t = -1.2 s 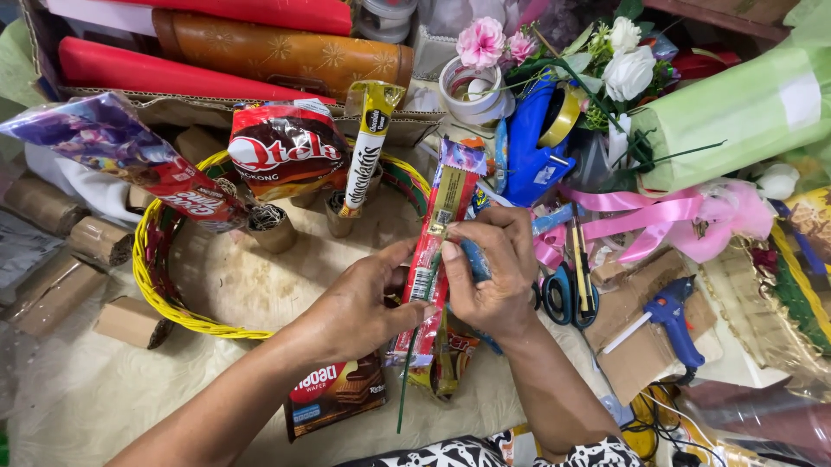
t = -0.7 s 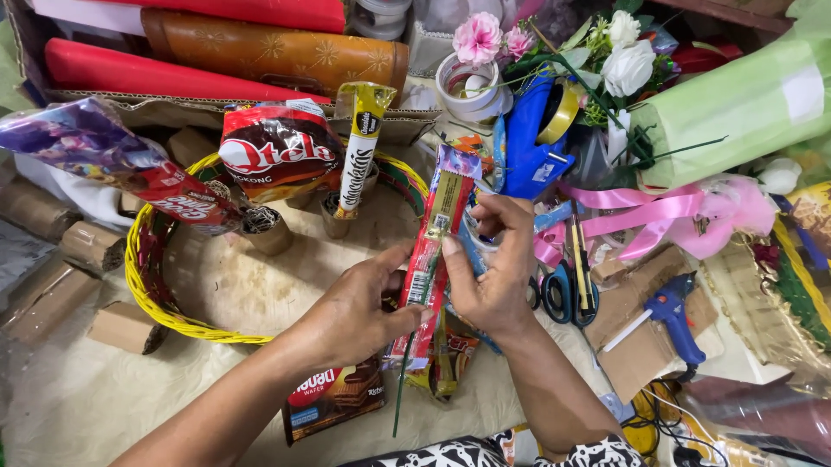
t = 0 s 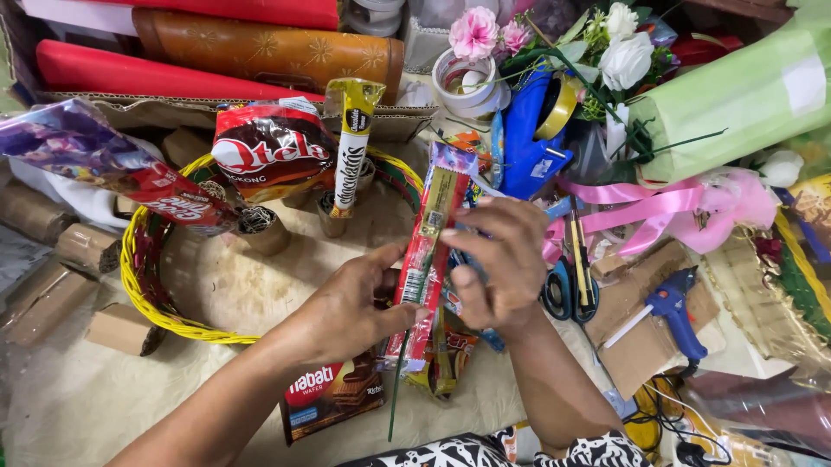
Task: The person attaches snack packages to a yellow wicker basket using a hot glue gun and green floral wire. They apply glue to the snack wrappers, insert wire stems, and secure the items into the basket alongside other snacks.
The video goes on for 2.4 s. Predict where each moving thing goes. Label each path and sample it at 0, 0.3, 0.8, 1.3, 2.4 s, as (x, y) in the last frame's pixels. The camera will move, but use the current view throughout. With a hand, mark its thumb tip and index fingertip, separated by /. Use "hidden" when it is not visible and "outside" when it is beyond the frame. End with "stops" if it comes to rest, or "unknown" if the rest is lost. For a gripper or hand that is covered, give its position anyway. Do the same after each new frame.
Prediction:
left hand: (433, 312)/(435, 247) (430, 313)/(434, 246) (434, 313)/(437, 245) (426, 310)/(431, 240) (432, 292)/(433, 260)
right hand: (457, 265)/(445, 233) (452, 264)/(434, 222) (459, 263)/(437, 215) (437, 318)/(414, 228) (424, 347)/(414, 348)

